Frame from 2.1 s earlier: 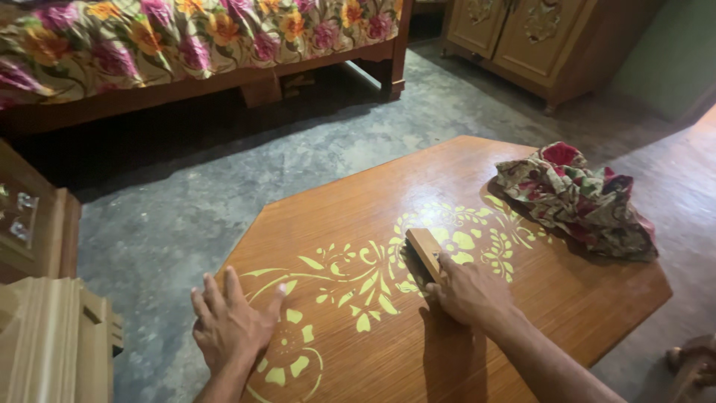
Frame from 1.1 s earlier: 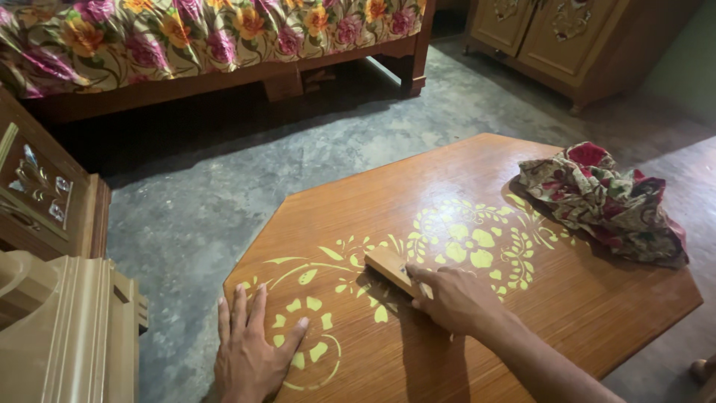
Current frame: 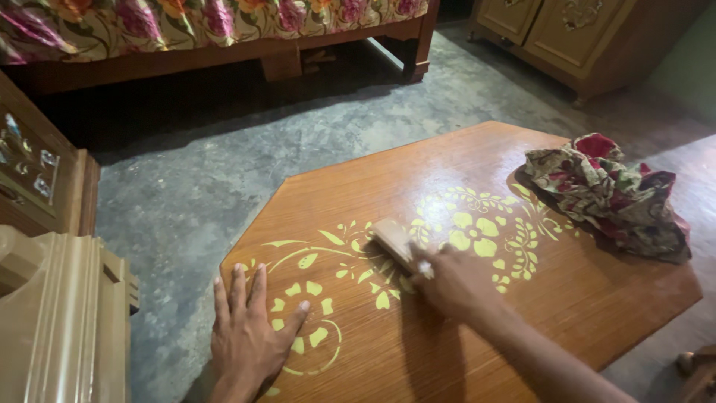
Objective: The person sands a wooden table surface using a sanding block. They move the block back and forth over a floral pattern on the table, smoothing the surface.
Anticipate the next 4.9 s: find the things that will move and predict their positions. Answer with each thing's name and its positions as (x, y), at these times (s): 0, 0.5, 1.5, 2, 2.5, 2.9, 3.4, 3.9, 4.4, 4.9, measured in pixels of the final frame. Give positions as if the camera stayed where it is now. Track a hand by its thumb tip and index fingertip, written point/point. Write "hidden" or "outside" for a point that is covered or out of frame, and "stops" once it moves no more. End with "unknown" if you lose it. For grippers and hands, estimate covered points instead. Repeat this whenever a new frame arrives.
wooden block brush (sanding block): (401, 246) (433, 242) (357, 300) (413, 245) (285, 332) (294, 346) (258, 242) (258, 284) (271, 205) (288, 214)
left hand: (306, 307)/(257, 262) (304, 311)/(257, 267) (297, 308)/(254, 266) (230, 297)/(217, 290) (202, 311)/(229, 317) (190, 316)/(235, 309) (231, 286)/(227, 279) (230, 296)/(215, 274) (232, 286)/(221, 279) (233, 287)/(225, 281)
right hand: (412, 279)/(412, 251) (447, 263)/(443, 240) (390, 329)/(372, 292) (413, 271)/(420, 239) (320, 348)/(289, 325) (336, 346)/(303, 327) (279, 257)/(270, 236) (278, 312)/(274, 276) (283, 221)/(284, 203) (299, 236)/(299, 215)

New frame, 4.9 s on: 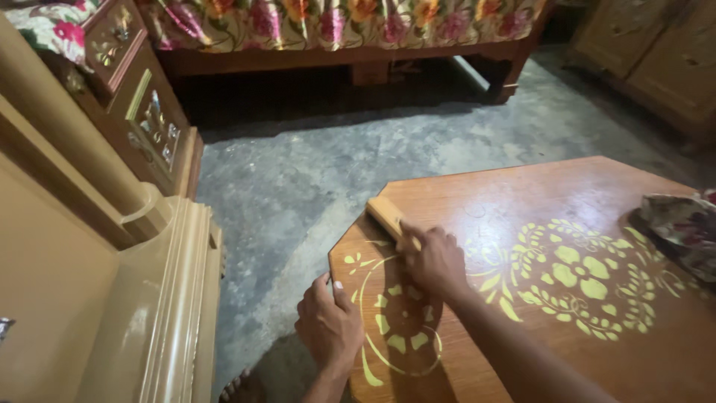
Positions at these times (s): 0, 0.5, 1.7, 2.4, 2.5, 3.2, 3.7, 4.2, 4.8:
wooden block brush (sanding block): (394, 223) (435, 345) (428, 345) (566, 294) (552, 296) (510, 285) (494, 291) (481, 305) (544, 284)
right hand: (403, 247)/(404, 225) (465, 396)/(455, 342) outside/(432, 342) (549, 337)/(579, 295) (538, 336)/(564, 295) (534, 324)/(529, 287) (520, 345)/(510, 300) (516, 356)/(504, 312) (543, 328)/(555, 287)

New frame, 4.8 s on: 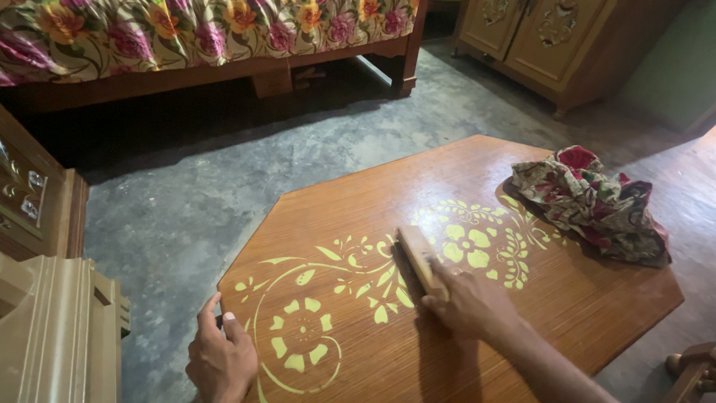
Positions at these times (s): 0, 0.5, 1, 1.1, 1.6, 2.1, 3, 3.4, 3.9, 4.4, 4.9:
wooden block brush (sanding block): (423, 259) (324, 335) (410, 263) (415, 261) (329, 321) (386, 271) (328, 341) (422, 251) (448, 244) (400, 261) (347, 329)
right hand: (424, 298)/(434, 259) (345, 394)/(335, 340) (413, 308)/(421, 267) (413, 305)/(425, 263) (355, 363)/(344, 321) (411, 310)/(416, 288) (375, 357)/(354, 317) (442, 287)/(455, 272) (450, 286)/(479, 286) (414, 291)/(413, 258) (376, 329)/(345, 318)

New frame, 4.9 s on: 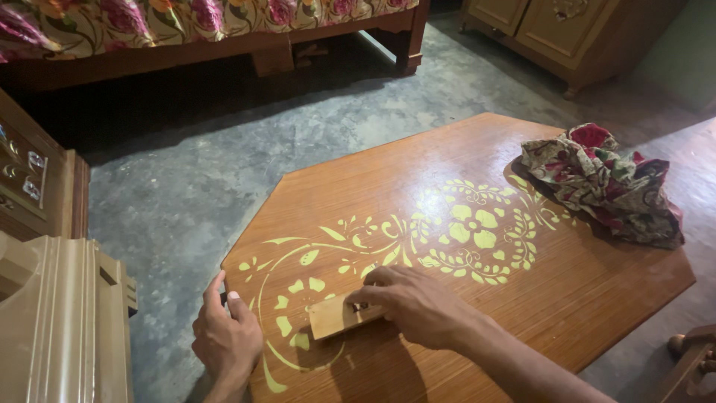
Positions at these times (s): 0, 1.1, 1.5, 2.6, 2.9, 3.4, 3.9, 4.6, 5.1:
wooden block brush (sanding block): (350, 311) (400, 251) (408, 288) (497, 237) (490, 235) (441, 258) (487, 236) (473, 235) (458, 223)
left hand: (234, 295)/(220, 275) (232, 298)/(219, 275) (247, 296)/(224, 275) (308, 289)/(263, 263) stops
right hand: (380, 312)/(348, 300) (418, 278)/(405, 255) (445, 301)/(419, 279) (509, 264)/(509, 238) (502, 268)/(502, 241) (462, 285)/(454, 258) (495, 269)/(500, 243) (492, 263)/(482, 234) (466, 252)/(463, 232)

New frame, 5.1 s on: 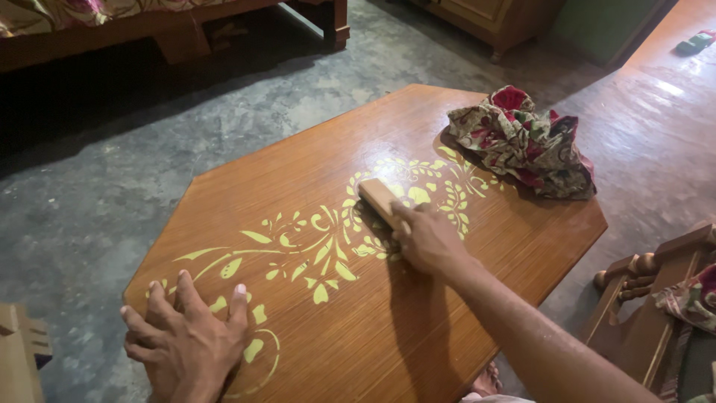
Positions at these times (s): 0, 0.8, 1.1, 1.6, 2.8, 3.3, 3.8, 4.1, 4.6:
wooden block brush (sanding block): (385, 204) (435, 193) (386, 203) (406, 193) (422, 187) (384, 192) (386, 194) (425, 177) (339, 175)
right hand: (395, 232)/(392, 211) (430, 224)/(440, 201) (399, 247)/(393, 203) (421, 234)/(419, 200) (431, 224)/(440, 202) (402, 229)/(397, 199) (405, 229)/(404, 201) (428, 211)/(436, 179) (362, 214)/(357, 180)

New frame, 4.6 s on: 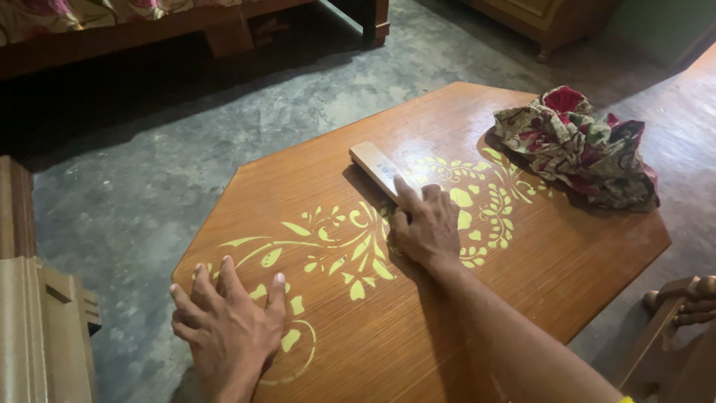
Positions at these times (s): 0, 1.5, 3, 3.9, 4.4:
wooden block brush (sanding block): (383, 172) (386, 171) (384, 175) (260, 169) (367, 159)
left hand: (277, 281)/(221, 260) (321, 229)/(266, 205) (320, 225)/(264, 202) (316, 221)/(247, 201) (311, 227)/(251, 208)
right hand: (404, 212)/(400, 178) (397, 198)/(399, 177) (404, 191)/(396, 170) (282, 185)/(274, 164) (385, 177)/(381, 162)

